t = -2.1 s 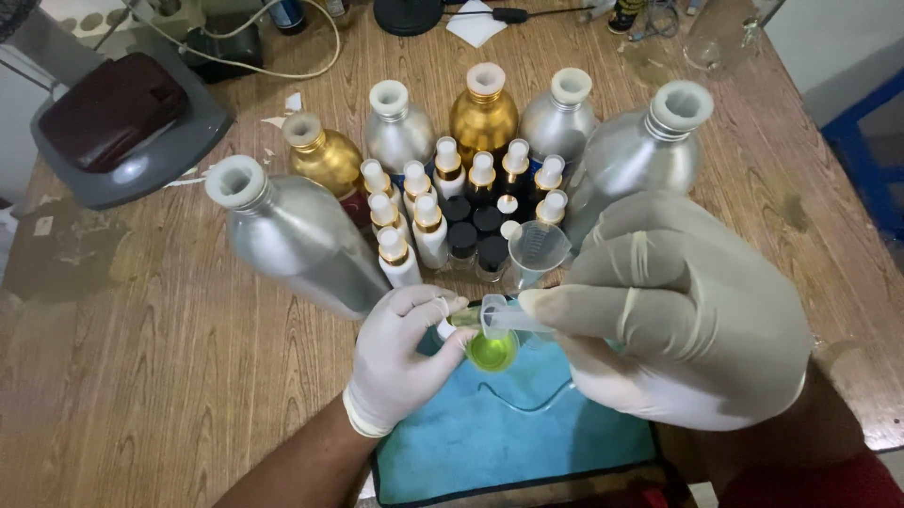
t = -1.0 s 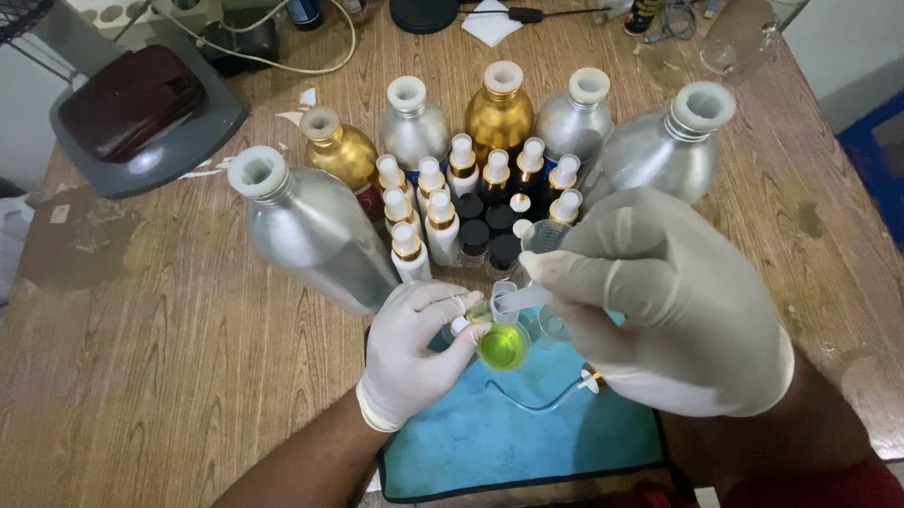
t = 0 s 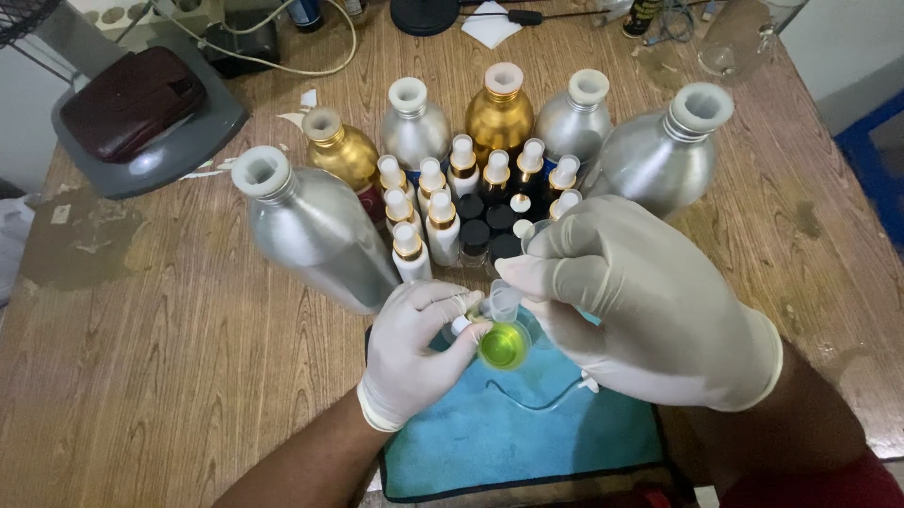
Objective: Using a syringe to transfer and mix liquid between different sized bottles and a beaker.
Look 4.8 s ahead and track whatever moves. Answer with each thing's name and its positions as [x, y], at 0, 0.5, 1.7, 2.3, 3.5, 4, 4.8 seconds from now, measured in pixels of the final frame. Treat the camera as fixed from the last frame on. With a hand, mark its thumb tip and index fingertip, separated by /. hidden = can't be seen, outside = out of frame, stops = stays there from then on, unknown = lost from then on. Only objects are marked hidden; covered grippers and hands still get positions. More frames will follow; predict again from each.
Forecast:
clear plastic syringe: [501, 302] [499, 303] [489, 306] [485, 309] [533, 302] [543, 302] [544, 309]
small open white bottle: [460, 326] [461, 324] [462, 325] [463, 326] [471, 305] [465, 289] [461, 279]
left hand: [486, 328]/[472, 297] [488, 329]/[472, 298] [488, 329]/[474, 296] [487, 329]/[476, 298] [478, 315]/[469, 271] [471, 300]/[460, 262] [466, 293]/[456, 269]
right hand: [529, 305]/[499, 275] [525, 304]/[503, 281] [506, 312]/[487, 286] [509, 320]/[483, 288] [558, 297]/[540, 269] [561, 301]/[546, 272] [563, 307]/[546, 286]

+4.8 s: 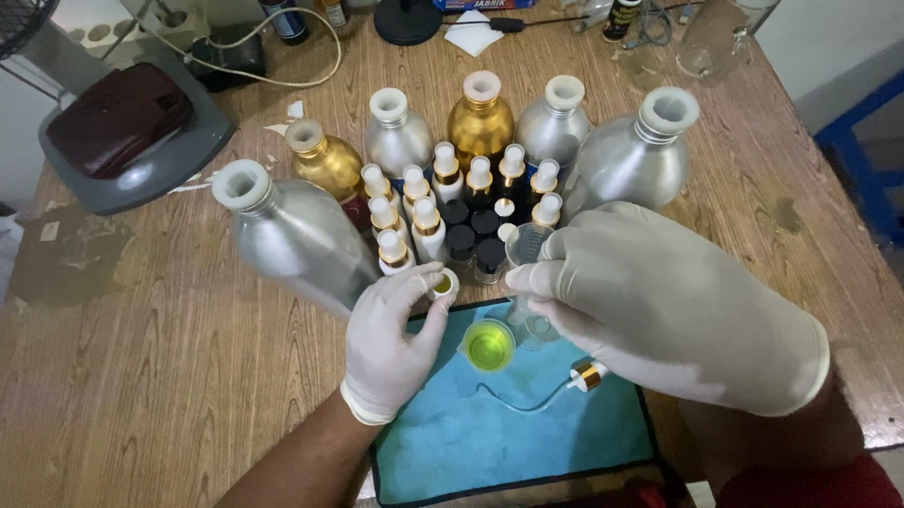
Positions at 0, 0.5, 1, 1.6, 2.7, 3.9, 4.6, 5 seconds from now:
left hand: [448, 299]/[436, 275] [447, 298]/[436, 272] [446, 301]/[431, 255] [451, 327]/[442, 286] [486, 366]/[474, 305] [494, 383]/[473, 322] [492, 380]/[474, 332] [493, 378]/[475, 333]
right hand: [536, 309]/[519, 289] [532, 309]/[516, 291] [534, 316]/[518, 294] [531, 322]/[516, 295] [507, 356]/[502, 346] [501, 373]/[504, 370] [497, 370]/[503, 361] [500, 368]/[506, 358]

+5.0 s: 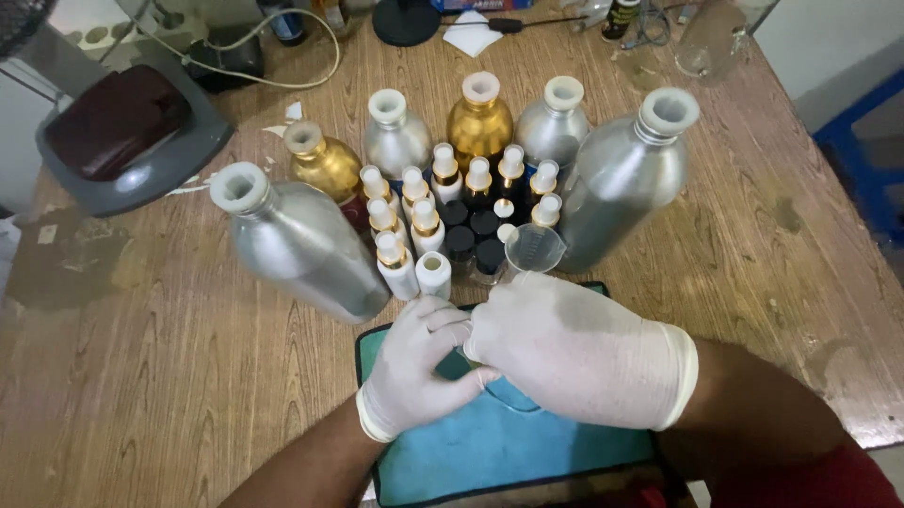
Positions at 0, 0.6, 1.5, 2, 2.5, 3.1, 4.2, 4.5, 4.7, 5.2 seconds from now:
left hand: [492, 376]/[475, 331] [495, 374]/[474, 330] [495, 376]/[481, 343] [495, 377]/[480, 340] [493, 373]/[479, 338] [495, 373]/[486, 339] [500, 380]/[490, 341] [498, 376]/[490, 338] [499, 375]/[489, 337] [486, 362]/[478, 311]
right hand: [500, 367]/[505, 356] [507, 363]/[511, 362] [514, 367]/[515, 357] [513, 367]/[513, 359] [512, 366]/[514, 354] [521, 362]/[524, 356] [530, 361]/[539, 356] [527, 361]/[532, 357] [524, 362]/[526, 355] [525, 353]/[528, 351]

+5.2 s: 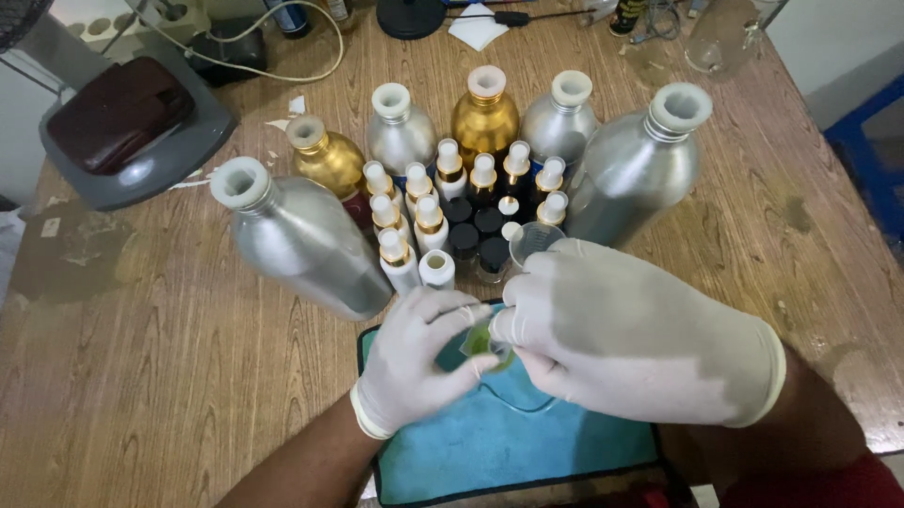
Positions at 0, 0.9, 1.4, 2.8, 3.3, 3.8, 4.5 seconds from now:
clear plastic syringe: [499, 343] [509, 338] [512, 322] [498, 314] [498, 307] [484, 297] [473, 297]
small open white bottle: [436, 270] [442, 278] [443, 290] [448, 327] stops
left hand: [490, 360]/[482, 309] [455, 307]/[438, 259] [447, 303]/[437, 286] [465, 332]/[459, 295] stops
right hand: [530, 352]/[532, 349] [534, 339]/[514, 328] [542, 331]/[520, 318] [583, 332]/[553, 305] [553, 307]/[526, 287] [504, 323]/[484, 252] [471, 337]/[449, 239]

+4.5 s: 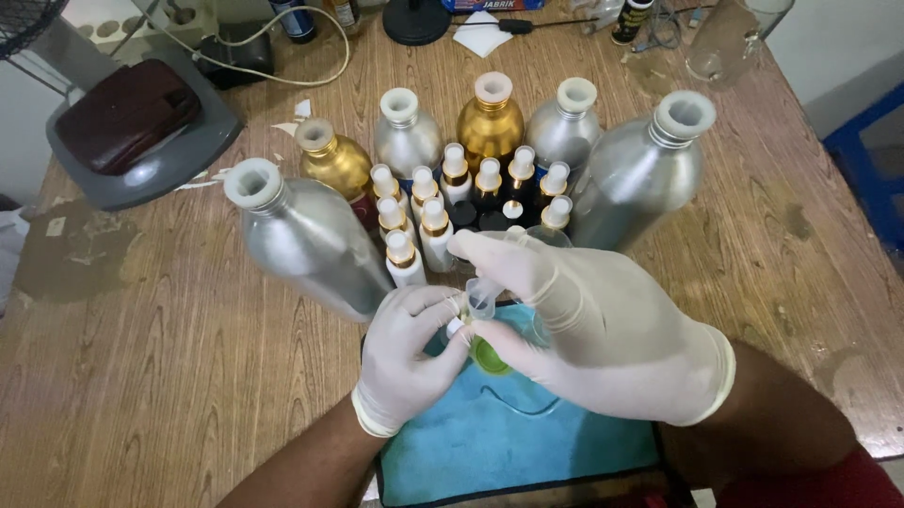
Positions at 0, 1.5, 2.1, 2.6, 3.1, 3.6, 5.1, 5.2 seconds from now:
clear plastic syringe: [482, 292] [486, 293] [481, 305] [478, 311] [472, 314] [474, 311] [520, 281] [519, 282]
small open white bottle: [456, 326] [459, 327] [458, 328] [459, 329] [459, 329] [460, 327] [455, 290] [455, 289]
left hand: [472, 328]/[465, 298] [475, 331]/[464, 300] [477, 332]/[464, 303] [476, 331]/[463, 302] [476, 331]/[462, 304] [474, 329]/[460, 299] [461, 304]/[448, 295] [461, 302]/[448, 293]
right hand: [478, 332]/[459, 234] [492, 316]/[471, 226] [488, 321]/[460, 262] [489, 324]/[462, 272] [493, 326]/[461, 270] [494, 324]/[465, 268] [557, 282]/[530, 256] [555, 282]/[532, 259]

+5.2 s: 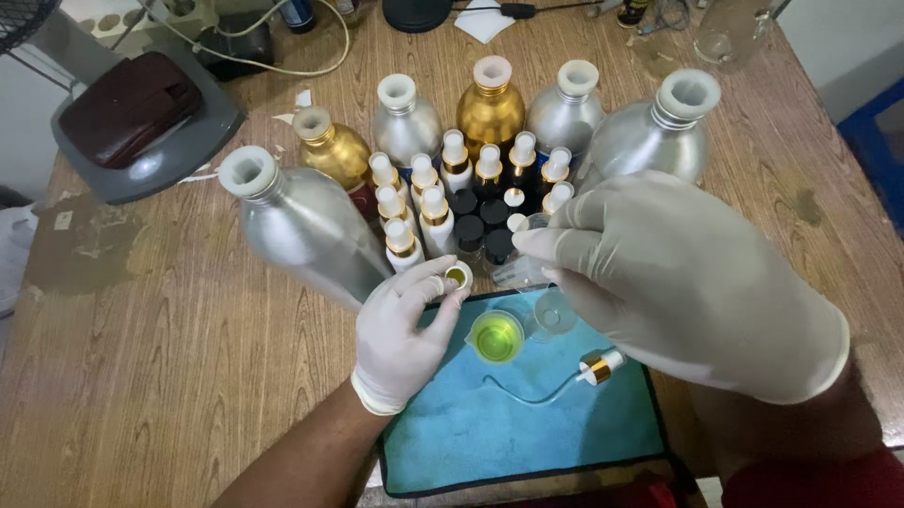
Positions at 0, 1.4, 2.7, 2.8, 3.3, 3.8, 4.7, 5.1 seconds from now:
clear plastic syringe: [520, 271] [525, 275] [516, 298] [513, 300] [504, 314] [498, 340] hidden hidden
small open white bottle: [456, 279] [448, 259] stops
left hand: [462, 293]/[449, 284] [460, 300]/[458, 269] [465, 316]/[458, 283] [466, 320]/[460, 287] [477, 333]/[465, 288] [493, 357]/[479, 299] [502, 375]/[484, 315] [503, 375]/[481, 315]
right hand: [556, 271]/[532, 248] [552, 274]/[530, 253] [540, 301]/[512, 275] [536, 301]/[510, 276] [529, 327]/[502, 293] [517, 348]/[516, 339] [513, 363]/[515, 351] [515, 361]/[521, 351]

